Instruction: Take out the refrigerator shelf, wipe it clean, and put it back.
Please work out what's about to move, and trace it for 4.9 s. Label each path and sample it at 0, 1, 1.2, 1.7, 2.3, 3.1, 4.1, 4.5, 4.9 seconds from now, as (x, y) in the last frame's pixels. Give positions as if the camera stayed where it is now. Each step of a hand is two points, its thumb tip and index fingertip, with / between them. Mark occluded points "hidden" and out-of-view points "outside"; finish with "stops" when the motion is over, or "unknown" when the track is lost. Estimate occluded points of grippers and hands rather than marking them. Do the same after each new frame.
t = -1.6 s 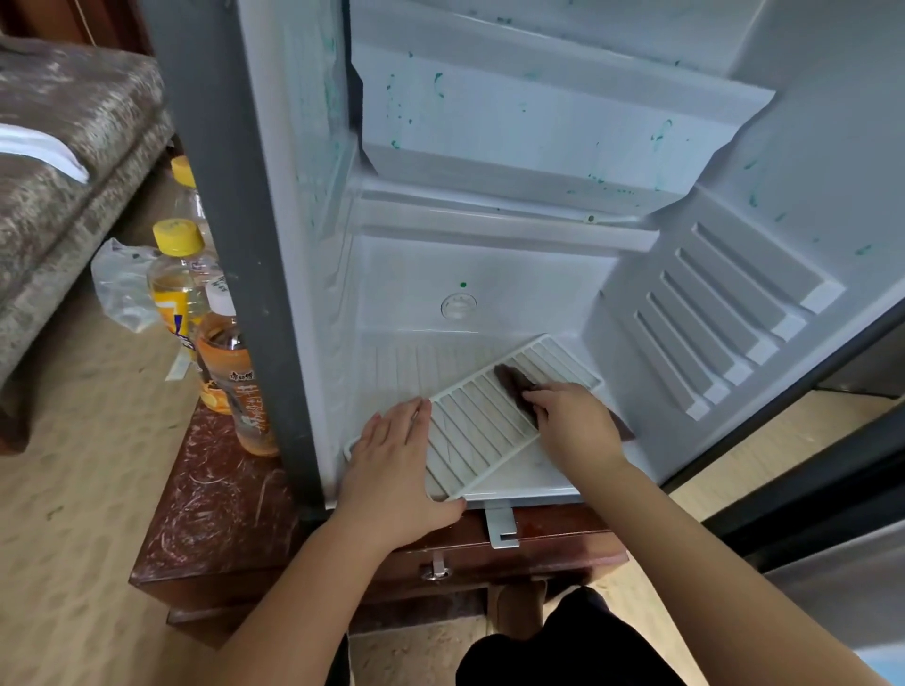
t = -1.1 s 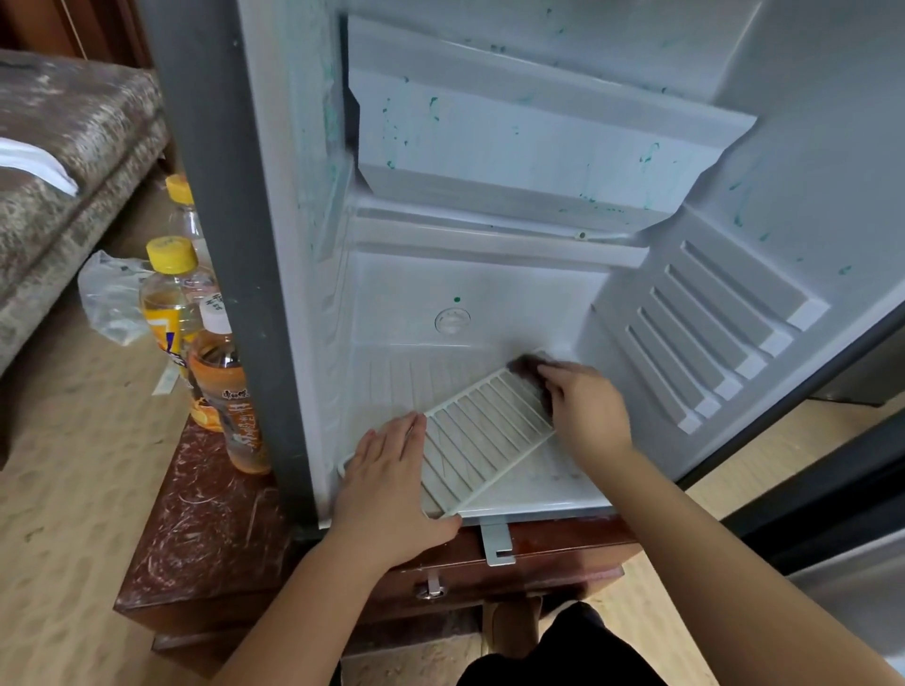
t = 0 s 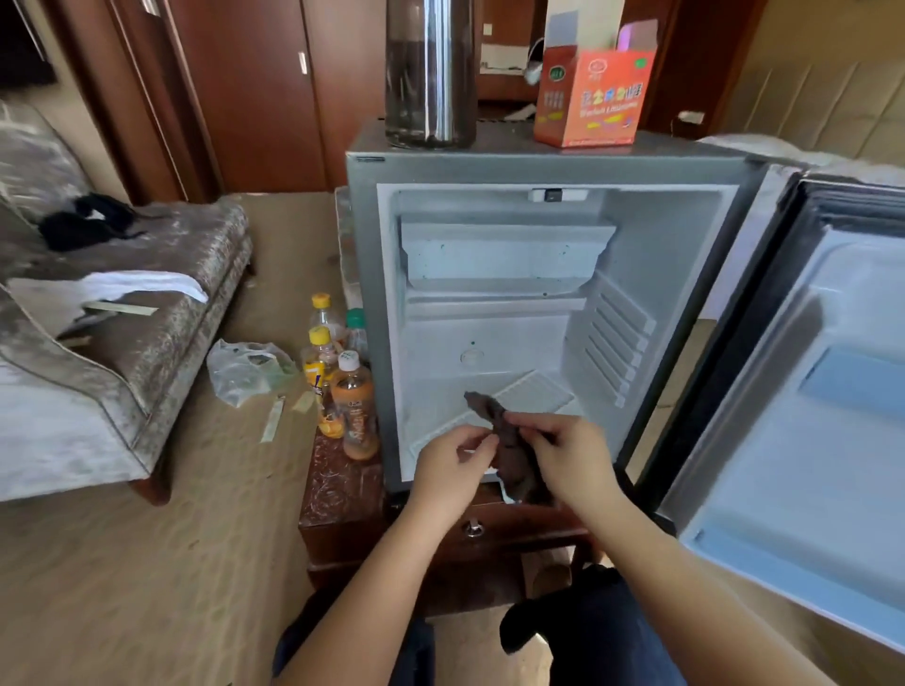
dark brown cleaning cloth: (512, 450) (550, 433) (536, 441) (439, 350) (427, 358) (406, 280) (410, 302) (401, 301) (402, 310)
left hand: (494, 434)/(500, 435) (461, 367)/(465, 360) (410, 349)/(412, 349) (362, 186)/(341, 142) (376, 176)/(351, 144) stops
right hand: (532, 425)/(509, 413) (533, 375)/(546, 379) (513, 351)/(526, 369) (437, 301)/(428, 270) (428, 309)/(400, 293) (408, 295)/(401, 250) (409, 265)/(401, 236) (402, 291)/(405, 253) (404, 319)/(403, 282)

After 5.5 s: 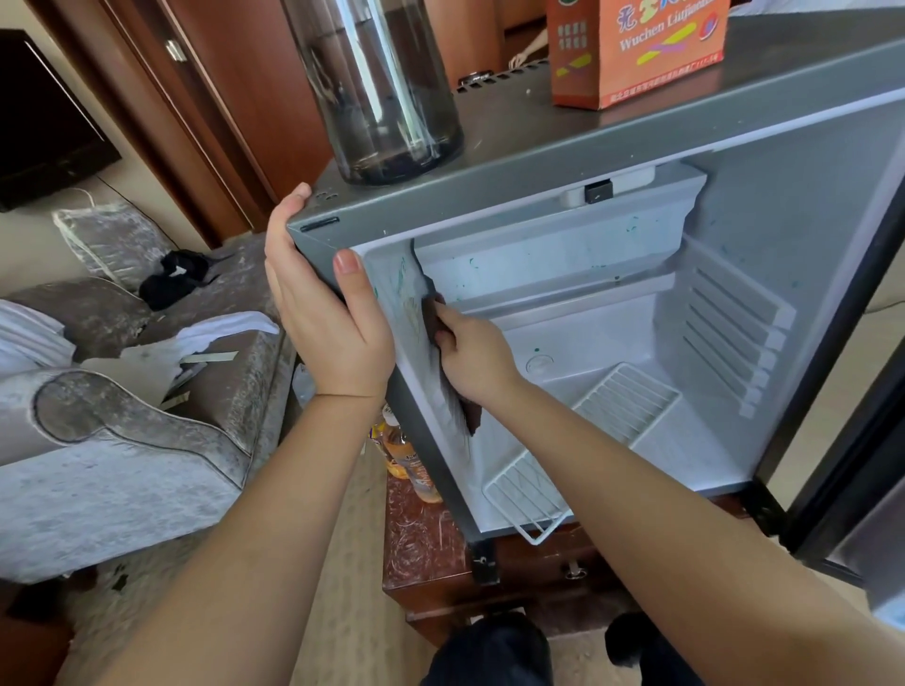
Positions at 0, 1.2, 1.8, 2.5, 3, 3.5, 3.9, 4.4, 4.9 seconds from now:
dark brown cleaning cloth: (441, 354) (465, 474) (572, 606) (521, 531) (535, 529) (476, 370) (425, 305) (415, 295) (409, 296)
left hand: (336, 244)/(302, 201) (337, 244)/(301, 200) (369, 353)/(355, 333) (446, 489)/(449, 494) (451, 434)/(462, 437) (363, 248)/(340, 183) (358, 249)/(344, 185) (356, 249)/(337, 186) (369, 257)/(343, 186)
right hand: (442, 329)/(430, 293) (458, 429)/(442, 400) (529, 470)/(501, 468) (572, 407)/(548, 377) (488, 471)/(489, 463) (466, 294)/(474, 287) (418, 270)/(407, 249) (404, 331)/(394, 272) (396, 270)/(385, 233)

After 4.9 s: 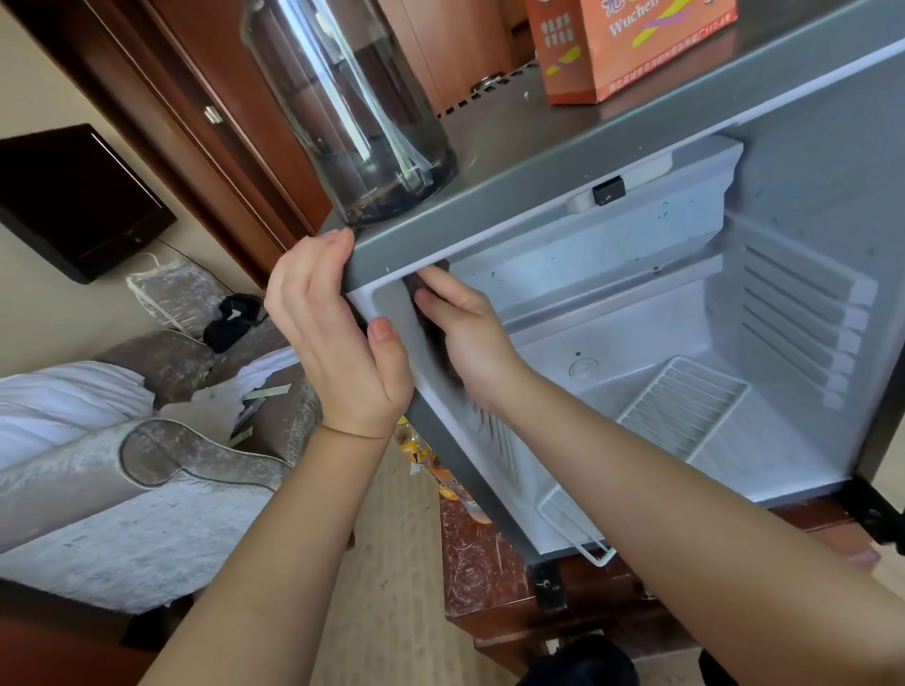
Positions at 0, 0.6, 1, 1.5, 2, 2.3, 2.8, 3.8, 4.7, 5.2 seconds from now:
dark brown cleaning cloth: (430, 322) (412, 322) (429, 356) (552, 558) (559, 542) (577, 569) (547, 564) (628, 574) (439, 313) (414, 301)
left hand: (372, 299)/(341, 229) (358, 304)/(344, 234) (329, 297)/(342, 233) (342, 296)/(343, 234) (419, 514)/(426, 479) (466, 518)/(476, 497) (534, 520)/(543, 517) (469, 449)/(484, 431) (342, 276)/(337, 227) (347, 267)/(339, 227)
right hand: (412, 299)/(398, 262) (419, 333)/(397, 288) (442, 373)/(410, 356) (523, 485)/(484, 478) (578, 536)/(582, 530) (569, 503)/(561, 494) (558, 461)/(535, 463) (556, 490)/(577, 477) (439, 313)/(434, 278) (408, 301)/(398, 261)

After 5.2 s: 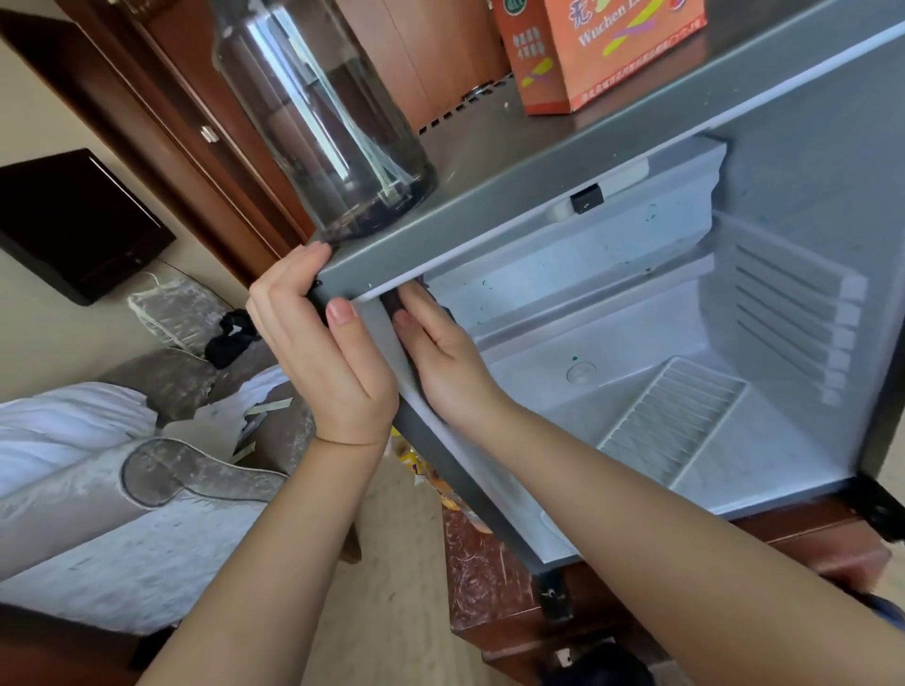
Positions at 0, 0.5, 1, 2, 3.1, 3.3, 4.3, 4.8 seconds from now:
dark brown cleaning cloth: (403, 314) (444, 378) (480, 388) (489, 386) (465, 412) (433, 390) (417, 341) (401, 331)
right hand: (396, 314)/(387, 274) (453, 399)/(441, 358) (460, 345)/(460, 343) (469, 345)/(466, 349) (442, 450)/(451, 408) (410, 426)/(440, 364) (402, 303)/(394, 270) (397, 305)/(391, 268)

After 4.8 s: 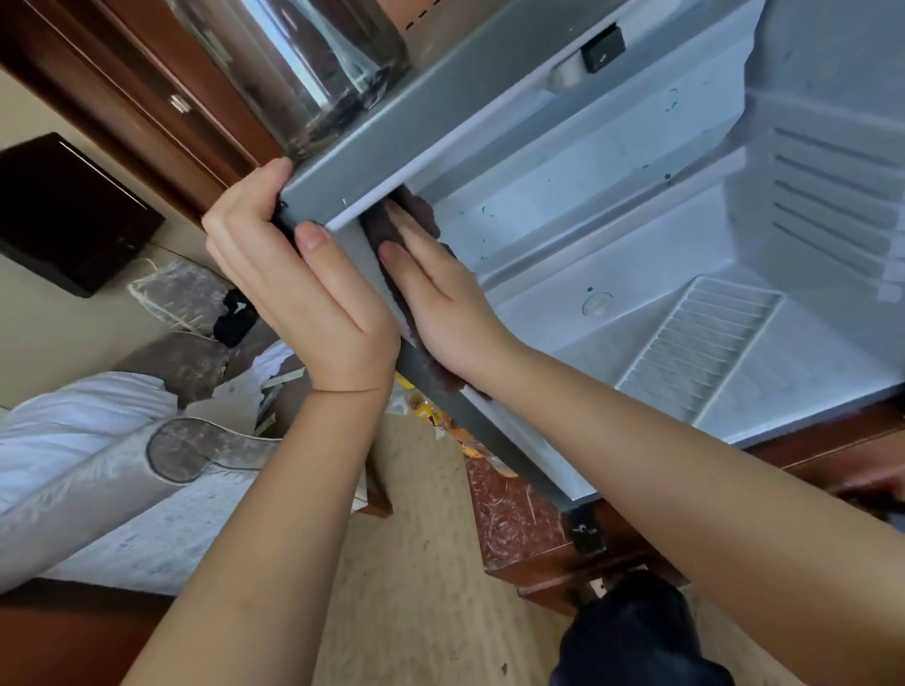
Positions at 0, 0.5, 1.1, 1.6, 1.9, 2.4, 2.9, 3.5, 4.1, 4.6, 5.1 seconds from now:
dark brown cleaning cloth: (396, 269) (438, 261) (600, 418) (883, 273) (787, 227) (773, 52) (837, 91) (834, 205) (791, 81) (866, 201) (795, 105)
right hand: (386, 237)/(376, 197) (434, 274)/(426, 242) (579, 337)/(559, 371) (867, 137)/(817, 181) (778, 160)/(758, 163) (851, 177)/(812, 171) outside/(875, 206) outside/(901, 289) outside/(904, 252) outside outside/(892, 271)

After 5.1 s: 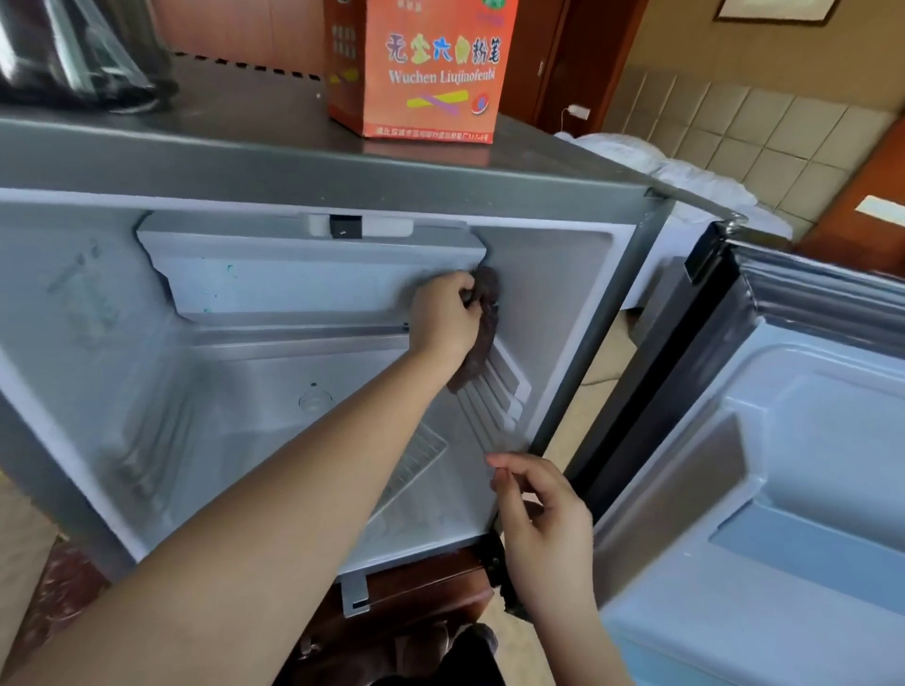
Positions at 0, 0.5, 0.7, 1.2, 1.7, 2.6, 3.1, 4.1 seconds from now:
dark brown cleaning cloth: (482, 325) (529, 297) (496, 352) (496, 304) (546, 312) (414, 466) (577, 373) (548, 386)
left hand: (472, 298)/(472, 282) (511, 255)/(517, 243) (488, 319)/(493, 301) (482, 257)/(480, 246) (541, 250)/(541, 239) (434, 372)/(412, 374) (466, 211)/(495, 205) (427, 245)/(467, 215)
right hand: (501, 475)/(482, 463) (506, 495)/(488, 483) (514, 502)/(492, 491) (516, 474)/(497, 463) (554, 479)/(539, 446) (521, 514)/(511, 498) (605, 345)/(614, 328) (542, 407)/(579, 372)

